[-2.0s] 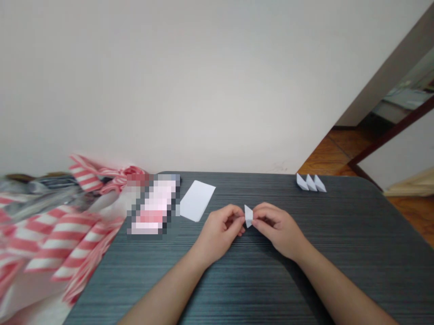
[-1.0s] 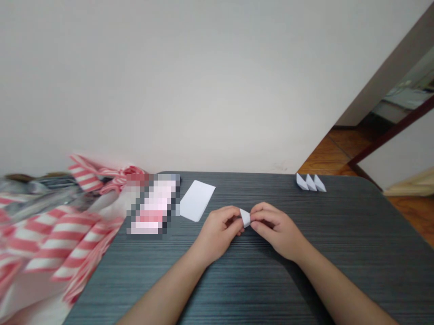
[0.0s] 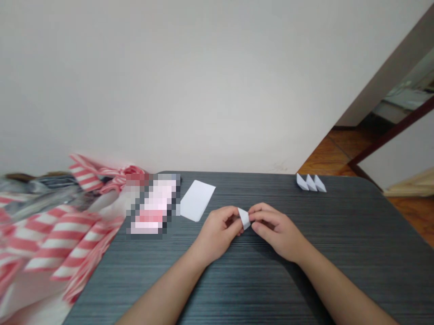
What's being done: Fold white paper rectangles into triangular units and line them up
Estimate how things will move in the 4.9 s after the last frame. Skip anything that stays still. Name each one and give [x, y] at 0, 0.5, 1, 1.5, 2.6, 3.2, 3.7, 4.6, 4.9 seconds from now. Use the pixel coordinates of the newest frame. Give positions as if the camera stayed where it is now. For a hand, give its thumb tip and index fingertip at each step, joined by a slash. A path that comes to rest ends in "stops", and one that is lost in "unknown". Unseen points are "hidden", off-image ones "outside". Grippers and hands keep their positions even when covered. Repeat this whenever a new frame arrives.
folded white paper unit: [244, 218] [245, 218] [244, 218] [244, 219] [244, 219] [243, 217] [244, 217] [253, 215] [251, 216]
left hand: [245, 220]/[246, 228] [245, 221]/[245, 230] [246, 221]/[246, 229] [246, 221]/[245, 230] [246, 221]/[247, 227] [245, 220]/[246, 225] [245, 220]/[247, 224] [243, 214]/[244, 209] [241, 212]/[243, 211]
right hand: [253, 226]/[246, 225] [253, 226]/[245, 226] [253, 225]/[246, 228] [254, 226]/[245, 229] [254, 228]/[245, 228] [255, 225]/[246, 223] [255, 224]/[248, 224] [262, 215]/[259, 212] [260, 217]/[256, 214]

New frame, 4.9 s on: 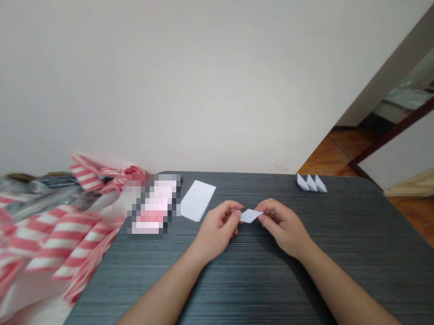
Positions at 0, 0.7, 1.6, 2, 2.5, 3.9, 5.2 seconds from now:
folded white paper unit: [251, 216] [249, 215] [261, 197] [296, 180] [295, 180] stops
white paper rectangle: [198, 200] [198, 200] [198, 200] [198, 200] [198, 200] [198, 194] [243, 210]
left hand: [241, 212]/[243, 211] [242, 211]/[244, 214] [241, 208]/[240, 203] [245, 210]/[245, 209] [246, 211]/[246, 214] [207, 203]/[204, 203] [234, 201]/[231, 203]
right hand: [260, 217]/[256, 214] [259, 218]/[256, 217] [274, 203]/[273, 208] [302, 186]/[303, 194] [300, 186]/[301, 196] [263, 217]/[257, 202] [260, 216]/[253, 206]

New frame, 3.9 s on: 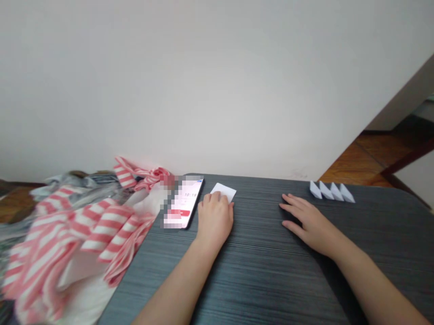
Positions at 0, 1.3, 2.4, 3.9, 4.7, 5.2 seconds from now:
white paper rectangle: [221, 195] [265, 214] [271, 224] [277, 219] [277, 220] [279, 225]
left hand: [230, 204]/[227, 204] [257, 204]/[253, 205] [267, 215]/[263, 207] [268, 215]/[269, 226] [267, 216]/[269, 229] [269, 221]/[270, 235]

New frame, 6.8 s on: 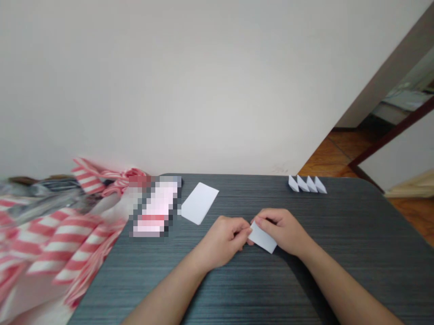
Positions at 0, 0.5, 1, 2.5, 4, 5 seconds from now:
white paper rectangle: [262, 237] [263, 237] [262, 233] [261, 228] [250, 229] [252, 240]
left hand: [250, 230]/[252, 245] [251, 231]/[252, 245] [251, 228]/[251, 242] [250, 223]/[251, 238] [244, 217]/[241, 228] [248, 223]/[249, 233]
right hand: [256, 221]/[255, 232] [256, 220]/[252, 227] [257, 219]/[257, 232] [262, 216]/[262, 228] [261, 218]/[266, 233] [259, 224]/[261, 235]

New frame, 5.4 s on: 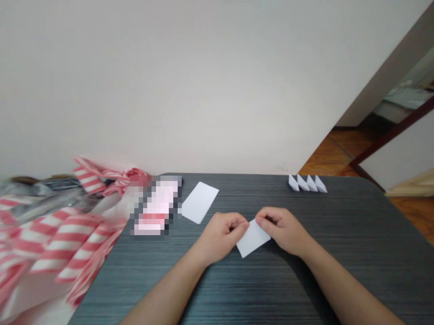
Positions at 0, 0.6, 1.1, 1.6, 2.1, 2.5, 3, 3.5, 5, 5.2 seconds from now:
white paper rectangle: [253, 237] [249, 233] [251, 221] [250, 222] [251, 223] [254, 219] [254, 220] [255, 221] [258, 234] [258, 233]
left hand: [248, 224]/[247, 237] [246, 219]/[243, 234] [245, 216]/[243, 229] [240, 211]/[245, 215] [246, 219]/[247, 216] [245, 214]/[249, 227] [249, 221]/[249, 229] [247, 222]/[249, 232] [250, 232]/[253, 242] [250, 231]/[253, 241]
right hand: [258, 220]/[258, 229] [255, 223]/[257, 232] [258, 217]/[256, 218] [260, 219]/[252, 221] [256, 223]/[249, 216] [258, 219]/[251, 216] [257, 220]/[251, 215] [255, 221]/[249, 217] [254, 222]/[254, 229] [255, 222]/[254, 229]

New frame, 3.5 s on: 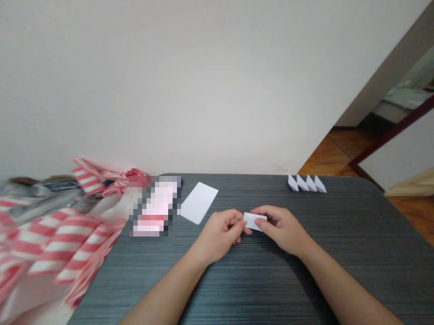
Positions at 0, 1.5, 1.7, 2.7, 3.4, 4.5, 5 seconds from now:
white paper rectangle: [254, 221] [258, 234] [258, 233] [256, 227] [256, 226] [252, 231] [251, 230]
left hand: [247, 222]/[249, 232] [250, 232]/[253, 242] [250, 231]/[253, 241] [250, 226]/[249, 237] [250, 228]/[248, 236] [247, 223]/[244, 240] [246, 221]/[244, 238]
right hand: [255, 221]/[249, 217] [254, 222]/[253, 229] [254, 222]/[253, 229] [257, 219]/[256, 227] [257, 218]/[261, 230] [254, 222]/[257, 233] [257, 220]/[261, 231]

